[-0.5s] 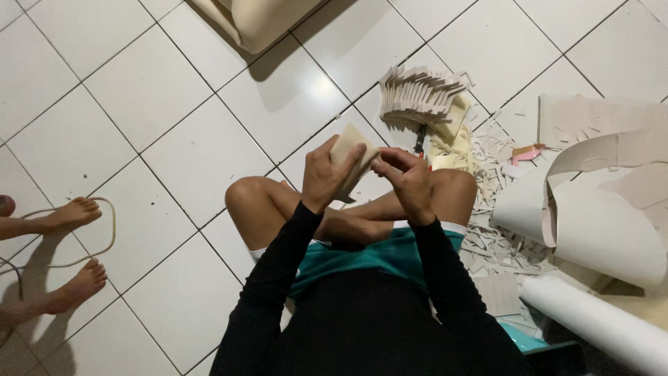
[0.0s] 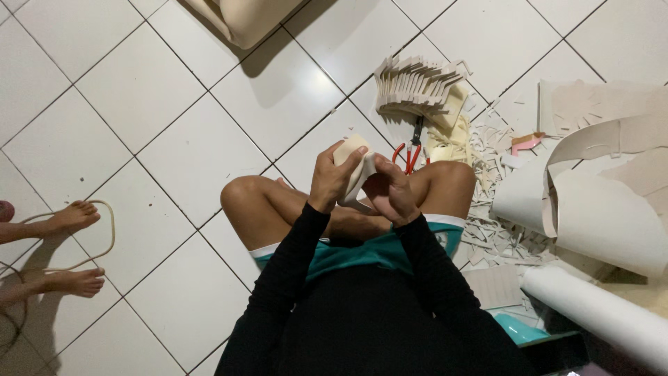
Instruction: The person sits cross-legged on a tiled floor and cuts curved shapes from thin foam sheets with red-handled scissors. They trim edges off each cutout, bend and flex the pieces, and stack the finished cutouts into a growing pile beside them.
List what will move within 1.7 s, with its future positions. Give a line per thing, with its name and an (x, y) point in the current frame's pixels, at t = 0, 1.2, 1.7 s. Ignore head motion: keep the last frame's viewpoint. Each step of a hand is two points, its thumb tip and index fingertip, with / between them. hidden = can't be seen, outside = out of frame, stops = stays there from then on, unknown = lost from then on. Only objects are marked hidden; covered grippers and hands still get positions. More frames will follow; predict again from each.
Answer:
small cream foam piece: (355, 165) (494, 128) (496, 136)
left hand: (362, 149)/(364, 152) (395, 127)/(385, 121) (411, 92)/(392, 68)
right hand: (380, 158)/(365, 156) (466, 138)/(465, 131) (454, 100)/(447, 98)

